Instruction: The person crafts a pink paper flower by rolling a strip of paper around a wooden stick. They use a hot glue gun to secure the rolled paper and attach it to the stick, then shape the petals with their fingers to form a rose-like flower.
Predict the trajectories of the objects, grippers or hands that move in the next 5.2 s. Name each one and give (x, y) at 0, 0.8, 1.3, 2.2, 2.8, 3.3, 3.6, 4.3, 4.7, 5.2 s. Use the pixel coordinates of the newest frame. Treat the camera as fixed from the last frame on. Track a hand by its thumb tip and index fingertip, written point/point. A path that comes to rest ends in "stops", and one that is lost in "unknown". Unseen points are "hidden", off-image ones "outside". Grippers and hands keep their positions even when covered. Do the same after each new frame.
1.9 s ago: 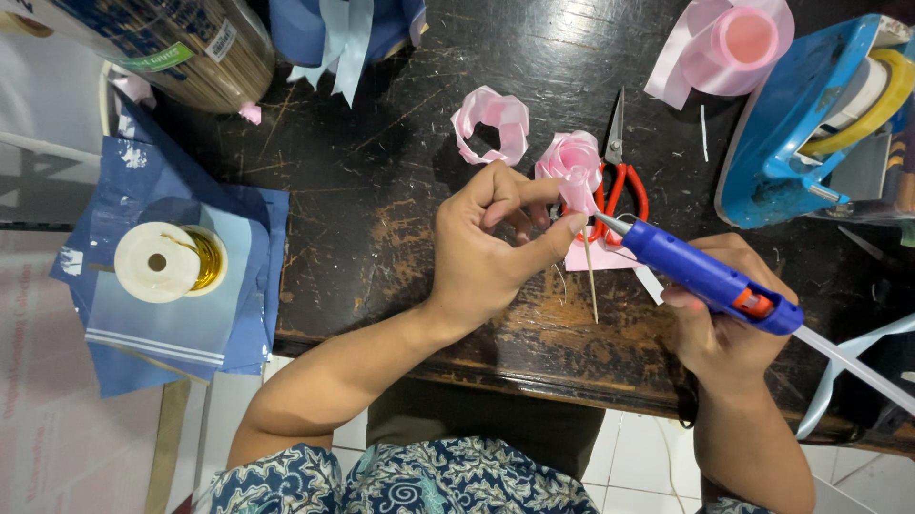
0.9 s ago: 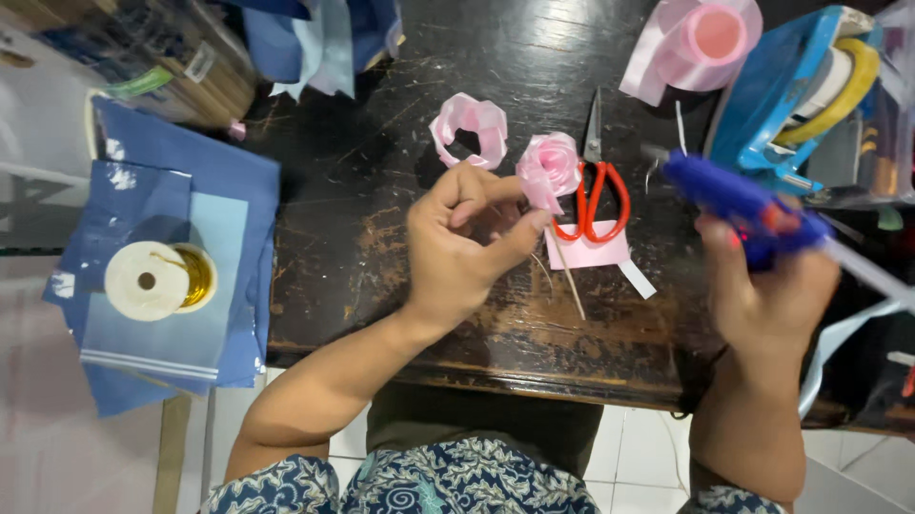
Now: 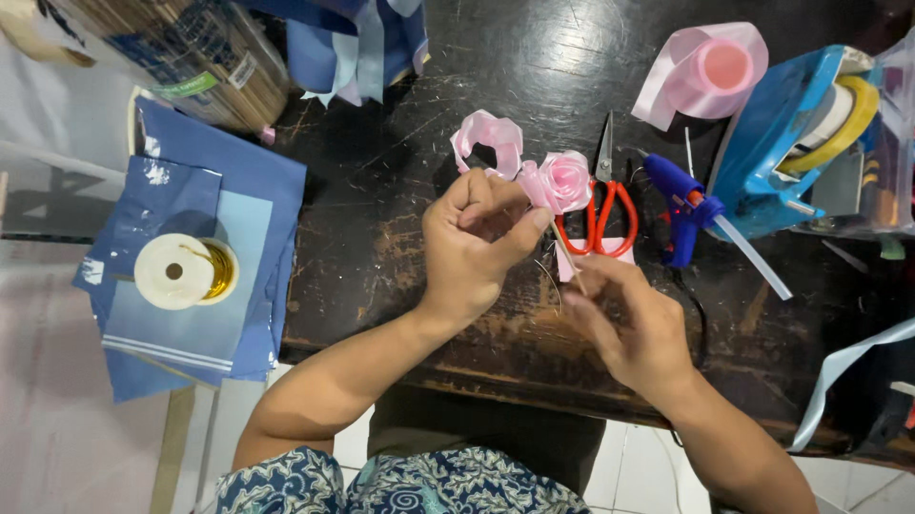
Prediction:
wooden stick with pink rolled bud: (555, 228) (567, 255) (570, 230) (559, 232) (569, 220) (558, 234) (539, 253) (576, 251) (587, 279) (582, 292)
left hand: (548, 211)/(484, 230) (573, 247)/(492, 251) (560, 225)/(494, 204) (577, 218)/(569, 199) (579, 197)/(601, 199) (552, 222)/(592, 236) (550, 213)/(563, 212) (580, 256)/(586, 237) (592, 298)/(609, 280) (591, 310)/(593, 297)
right hand: (568, 304)/(579, 262) (606, 306)/(588, 296) (619, 278)/(613, 267) (614, 276)/(602, 267) (615, 270)/(606, 264) (594, 286)/(580, 277) (603, 289)/(591, 278) (600, 278)/(603, 274) (603, 275)/(603, 275) (594, 286)/(593, 283)

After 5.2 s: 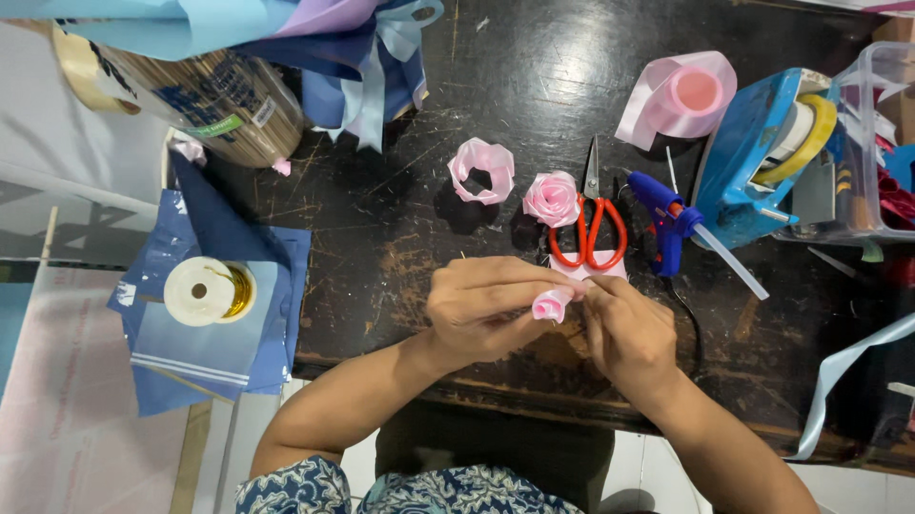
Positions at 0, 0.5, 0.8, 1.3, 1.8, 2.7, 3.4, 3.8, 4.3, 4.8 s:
wooden stick with pink rolled bud: (566, 297) (568, 278) (566, 275) (561, 268) (564, 255) (556, 271) (569, 276) (590, 328) (590, 332) (627, 201)
left hand: (567, 308)/(568, 296) (569, 290)/(577, 275) (569, 282)/(577, 270) (558, 271)/(572, 264) (580, 264)/(576, 240) (548, 269)/(569, 261) (574, 286)/(581, 259) (600, 343)/(618, 327) (599, 359)/(608, 346) (541, 211)/(551, 196)
right hand: (583, 294)/(581, 291) (584, 283)/(585, 284) (581, 283)/(581, 283) (575, 283)/(580, 288) (583, 278)/(587, 284) (574, 288)/(577, 289) (592, 279)/(590, 277) (568, 291)/(569, 273) (575, 289)/(568, 277) (612, 261)/(612, 262)

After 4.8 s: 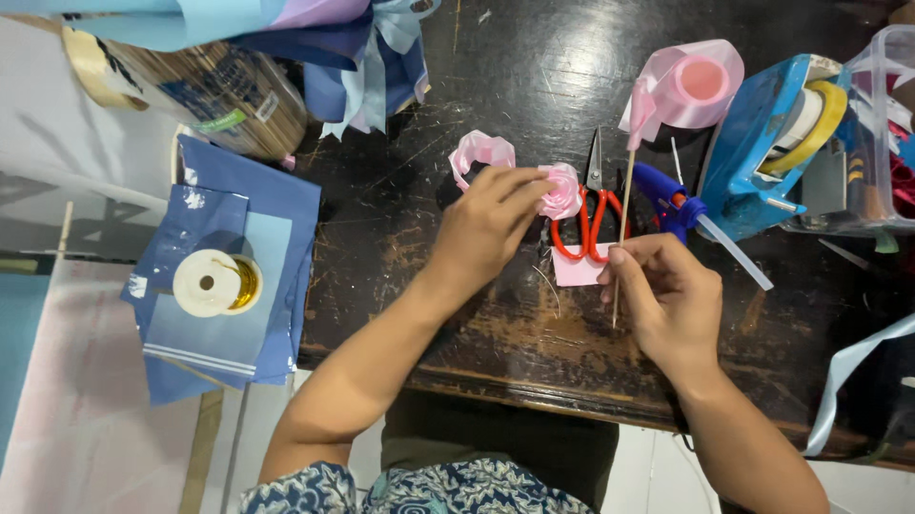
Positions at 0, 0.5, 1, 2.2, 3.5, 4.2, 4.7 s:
wooden stick with pink rolled bud: (628, 193) (601, 209) (785, 301) (616, 181) (564, 217) (580, 232) (601, 268)
small pink petal ring: (559, 188) (548, 192) (575, 246) (597, 266) (506, 171) (519, 205) (502, 297)
left hand: (541, 204)/(551, 189) (538, 206)/(538, 198) (567, 263)/(564, 251) (593, 267)/(597, 249) (487, 165)/(465, 130) (518, 222)/(529, 198) (542, 266)/(548, 264)
right hand: (612, 254)/(613, 255) (597, 263)/(594, 262) (732, 295)/(735, 288) (627, 261)/(617, 241) (615, 263)/(603, 252) (673, 258)/(647, 242) (658, 259)/(618, 256)

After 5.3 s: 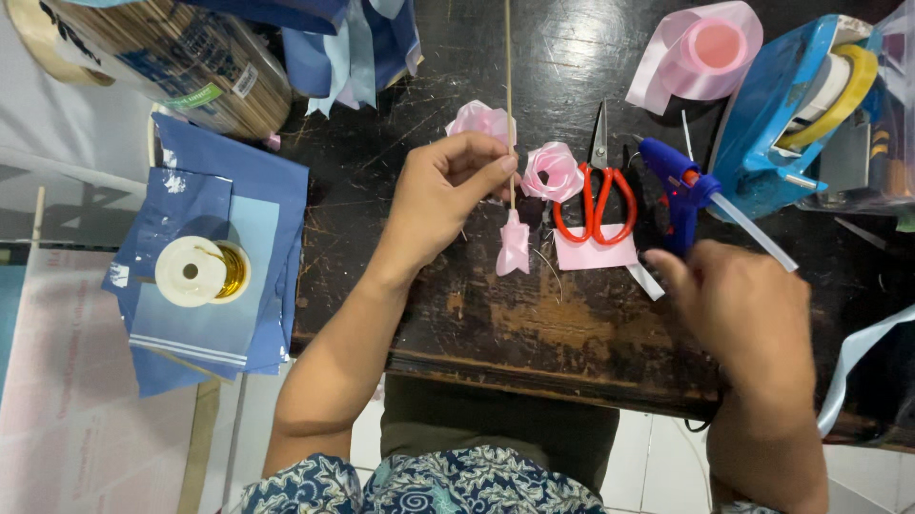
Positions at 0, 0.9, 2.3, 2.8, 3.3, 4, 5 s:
blue hot glue gun: (682, 183) (679, 274) (642, 282) (641, 282) (640, 283) (643, 284) (690, 176)
wooden stick with pink rolled bud: (512, 150) (538, 157) (544, 164) (538, 164) stops
small pink petal ring: (513, 244) (528, 276) stops
left hand: (514, 165)/(514, 164) (541, 200)/(534, 190) (545, 207)/(538, 195) (540, 204)/(534, 194) stops
right hand: (652, 261)/(706, 285) (645, 296)/(639, 268) (618, 308)/(635, 309) (614, 313)/(640, 309) (615, 312)/(638, 310) (619, 313)/(641, 307) (683, 190)/(689, 181)

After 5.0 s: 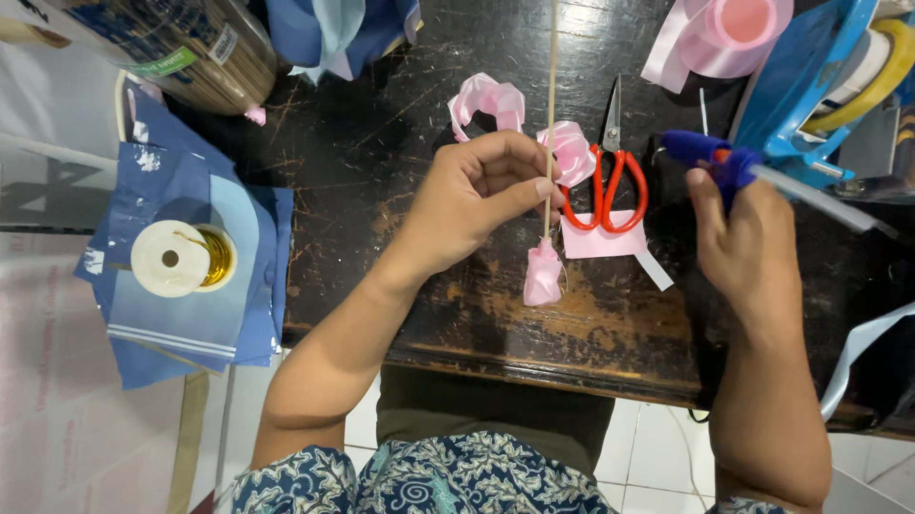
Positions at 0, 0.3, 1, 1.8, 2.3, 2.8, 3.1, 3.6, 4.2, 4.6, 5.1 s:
wooden stick with pink rolled bud: (550, 150) (551, 150) (692, 236) (727, 250) (724, 254) (730, 256) (729, 252) (737, 221) (746, 246) (749, 298) (751, 257)
small pink petal ring: (543, 271) (541, 272) (546, 289) (578, 258) (576, 259) (580, 264) (582, 263) (603, 247) (620, 254) (621, 255) (631, 243)
left hand: (553, 187)/(552, 181) (555, 192)/(551, 180) (598, 267)/(612, 221) (585, 284)/(595, 252) (590, 285)/(588, 260) (591, 273)/(600, 256) (590, 267)/(598, 259) (611, 253)/(625, 233) (622, 260)/(639, 235) (622, 262)/(638, 235) (625, 255)/(647, 227)
right hand: (699, 174)/(705, 164) (672, 220)/(731, 257) (677, 236)/(657, 244) (743, 247)/(715, 247) (729, 250)/(701, 250) (731, 252)/(701, 253) (727, 249)/(697, 249) (647, 266)/(661, 250) (624, 270)/(639, 259) (631, 261)/(643, 248) (632, 246)/(641, 242)

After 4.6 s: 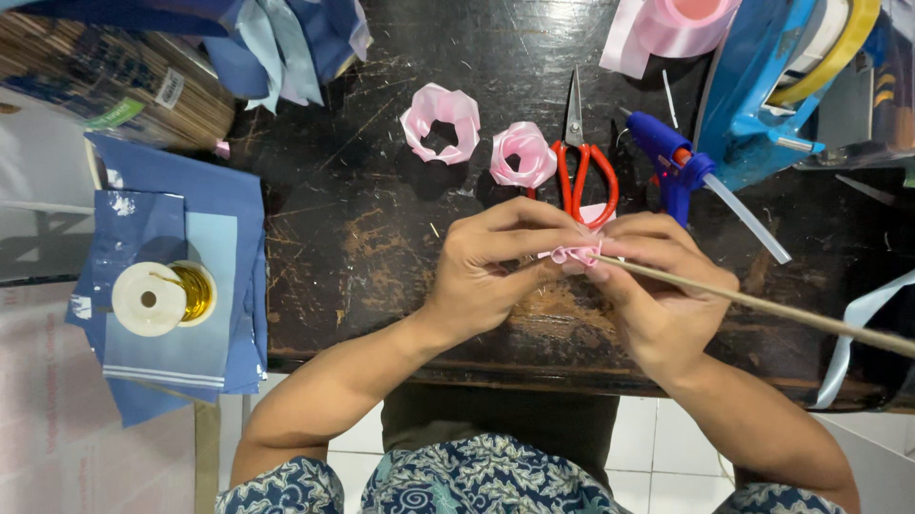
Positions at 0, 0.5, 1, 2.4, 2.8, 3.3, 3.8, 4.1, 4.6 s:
wooden stick with pink rolled bud: (708, 290) (707, 247) (719, 242) (722, 218) (714, 261) (713, 232) (714, 247) (715, 245) (727, 207)
small pink petal ring: (578, 256) (586, 243) (581, 246) (574, 253) (574, 248) (577, 247) (578, 248) (577, 241) (573, 236)
left hand: (575, 264)/(587, 236) (577, 257)/(596, 227) (575, 256)/(582, 234) (575, 254)/(561, 222) (571, 251)/(568, 243) (575, 254)/(571, 237) (572, 250)/(531, 251) (571, 246)/(519, 261) (575, 241)/(522, 261)
right hand: (591, 260)/(602, 245) (593, 244)/(600, 239) (588, 247)/(595, 238) (585, 250)/(594, 248) (581, 256)/(591, 244) (581, 249)/(589, 241) (577, 247)/(584, 237) (578, 240)/(587, 233) (575, 234)/(581, 222)

